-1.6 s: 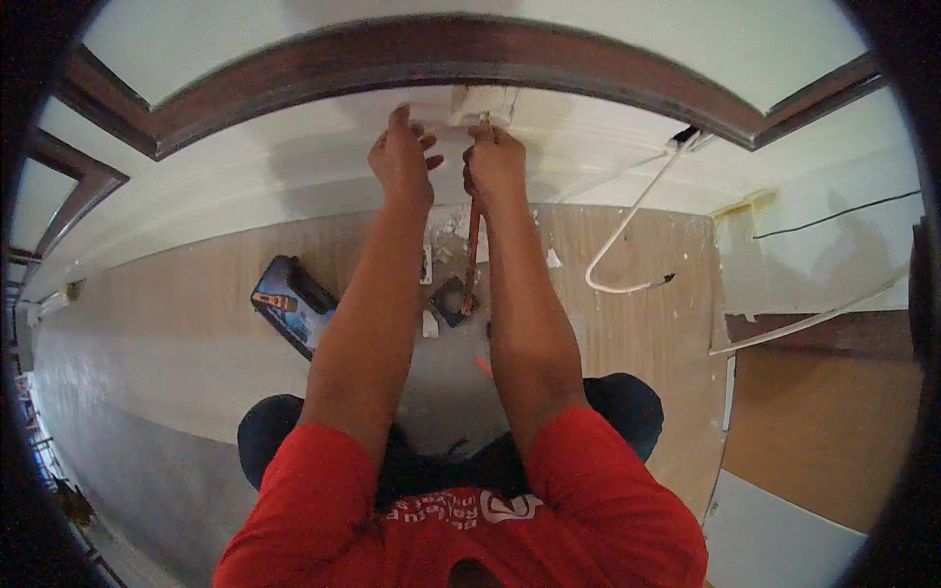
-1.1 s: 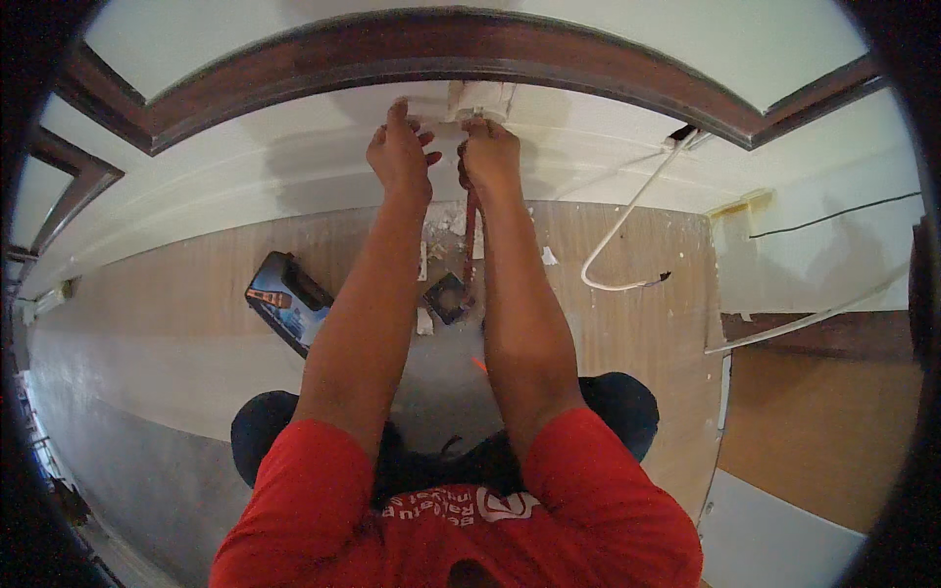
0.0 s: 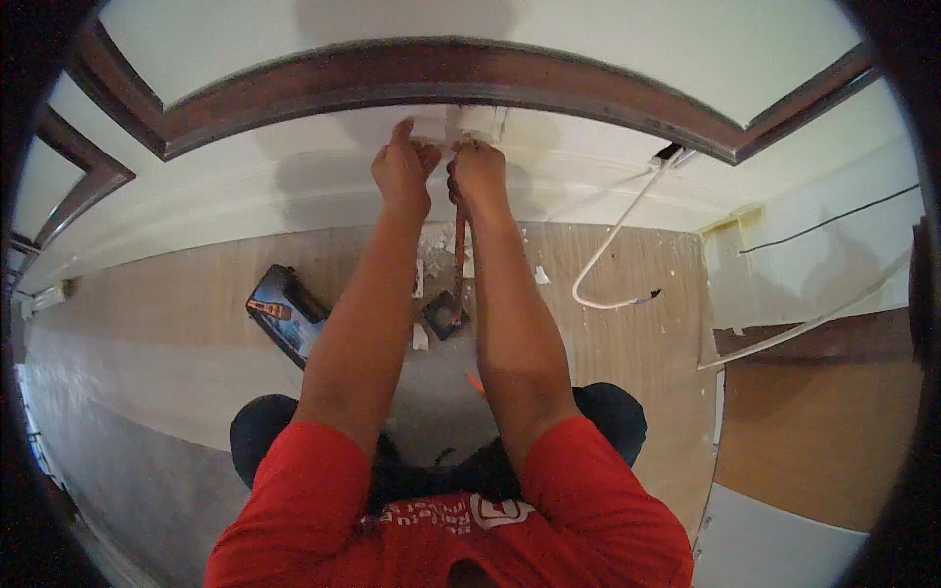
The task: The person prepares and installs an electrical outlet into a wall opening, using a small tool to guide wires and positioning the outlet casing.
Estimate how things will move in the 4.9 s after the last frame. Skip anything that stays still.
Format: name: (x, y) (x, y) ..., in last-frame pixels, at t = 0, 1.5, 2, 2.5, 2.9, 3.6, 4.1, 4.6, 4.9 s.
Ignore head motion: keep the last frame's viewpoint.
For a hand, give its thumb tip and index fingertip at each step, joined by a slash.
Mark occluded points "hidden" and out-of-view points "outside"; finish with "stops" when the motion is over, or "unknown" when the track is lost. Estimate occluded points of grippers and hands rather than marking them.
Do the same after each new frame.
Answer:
orange hacksaw blade: (460, 247) (424, 246) (456, 193) (475, 276) (484, 318) (564, 349) (556, 355) hidden hidden
white-framed electrical outlet: (419, 278) (419, 278) (419, 278) (419, 278) (419, 278) (419, 278) (419, 278) (419, 278) (397, 284)
white cut-out piece of wallboard: (476, 122) (459, 142) (479, 170) (499, 190) (476, 264) stops
left hand: (407, 124)/(415, 142) (400, 141)/(414, 154) (473, 183)/(489, 192) (502, 182)/(494, 180) (488, 165)/(471, 136) (478, 182)/(468, 135) (439, 310)/(434, 292) (389, 270)/(386, 251) (383, 269)/(375, 246)
right hand: (458, 148)/(451, 150) (466, 155)/(454, 155) (488, 187)/(492, 194) (532, 315)/(532, 309) (498, 334)/(498, 328) (526, 336)/(523, 332) (521, 340)/(521, 334) (429, 307)/(413, 260) (419, 301)/(398, 257)

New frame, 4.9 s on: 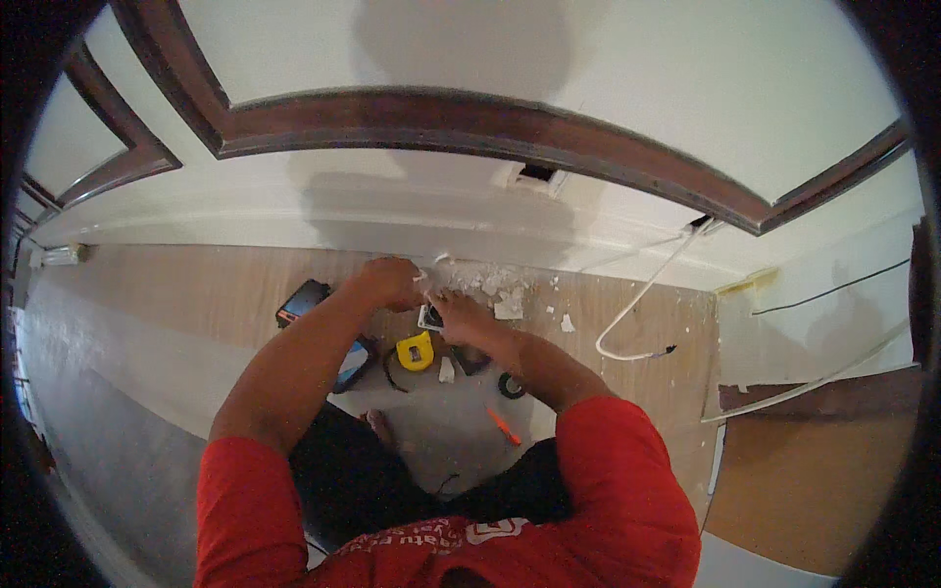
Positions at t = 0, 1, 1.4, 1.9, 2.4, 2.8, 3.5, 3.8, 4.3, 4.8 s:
white-framed electrical outlet: (432, 316) (536, 254) (564, 243) (553, 239) (554, 228) (554, 233) (540, 222) (547, 219) stops
left hand: (422, 302)/(415, 277) (482, 276)/(472, 273) (508, 246)/(507, 251) (508, 246)/(516, 237) (514, 222)/(516, 229) (522, 221)/(526, 224) (508, 203)/(512, 197) (510, 204)/(513, 197) stops
right hand: (448, 334)/(433, 289) (571, 244)/(518, 254) (599, 237)/(538, 230) (594, 229)/(539, 239) (585, 239)/(543, 228) (571, 269)/(544, 216) (531, 258)/(560, 190) (532, 256)/(566, 187) stops

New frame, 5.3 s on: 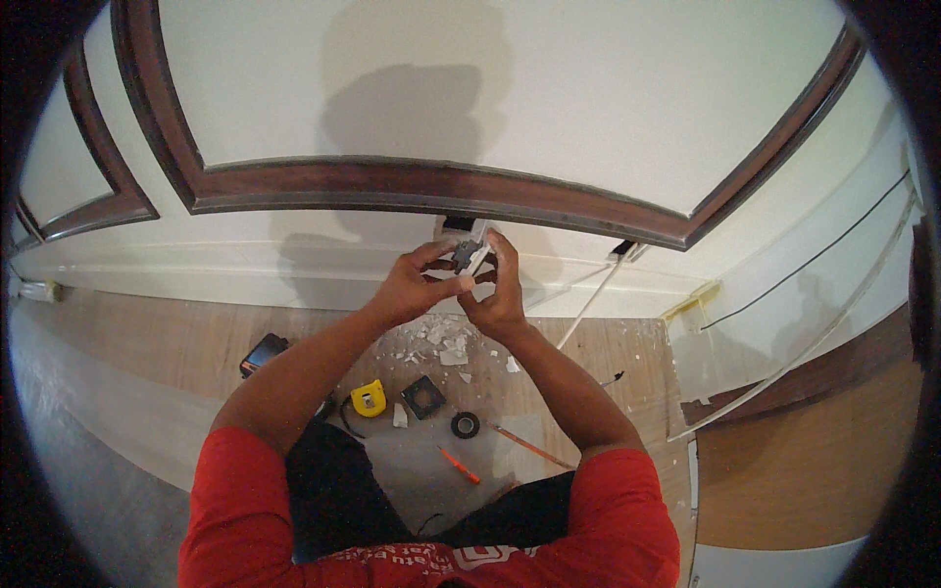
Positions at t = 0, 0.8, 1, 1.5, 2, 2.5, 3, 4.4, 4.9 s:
white-framed electrical outlet: (469, 257) (470, 261) (469, 259) (469, 259) (470, 257) (454, 250) (453, 237) (453, 227) (459, 233)
left hand: (464, 280)/(461, 248) (464, 280)/(456, 250) (459, 280)/(455, 250) (470, 286)/(460, 250) (467, 281)/(455, 250) (433, 258)/(427, 251) (431, 244)/(424, 239) (425, 231)/(419, 229) (430, 232)/(426, 230)
right hand: (459, 283)/(493, 235) (465, 282)/(497, 235) (461, 284)/(486, 241) (476, 274)/(478, 242) (474, 274)/(472, 247) (474, 266)/(478, 251) (477, 247)/(479, 240) (484, 231)/(486, 228) (491, 231)/(491, 227)

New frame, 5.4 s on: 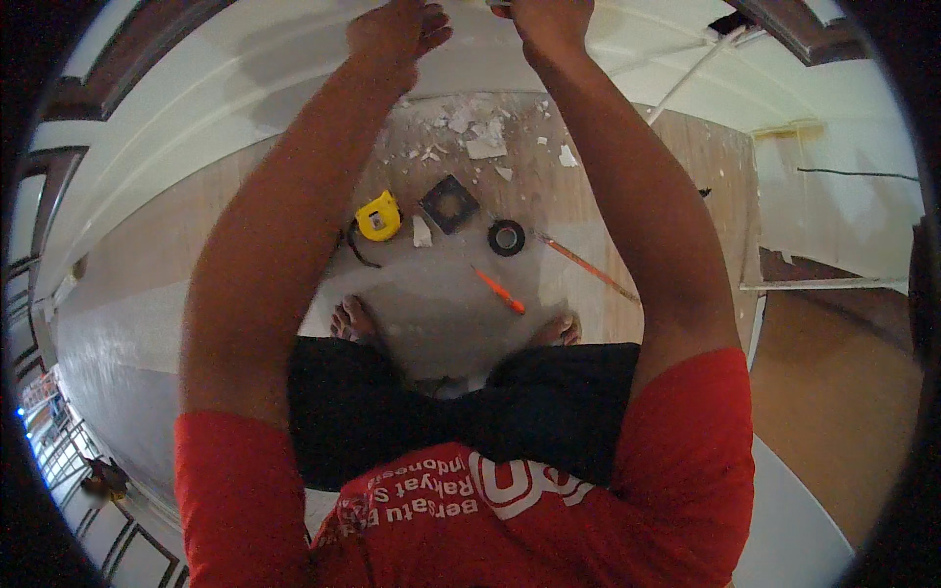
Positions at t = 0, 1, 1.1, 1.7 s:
white-framed electrical outlet: (493, 3) outside outside outside

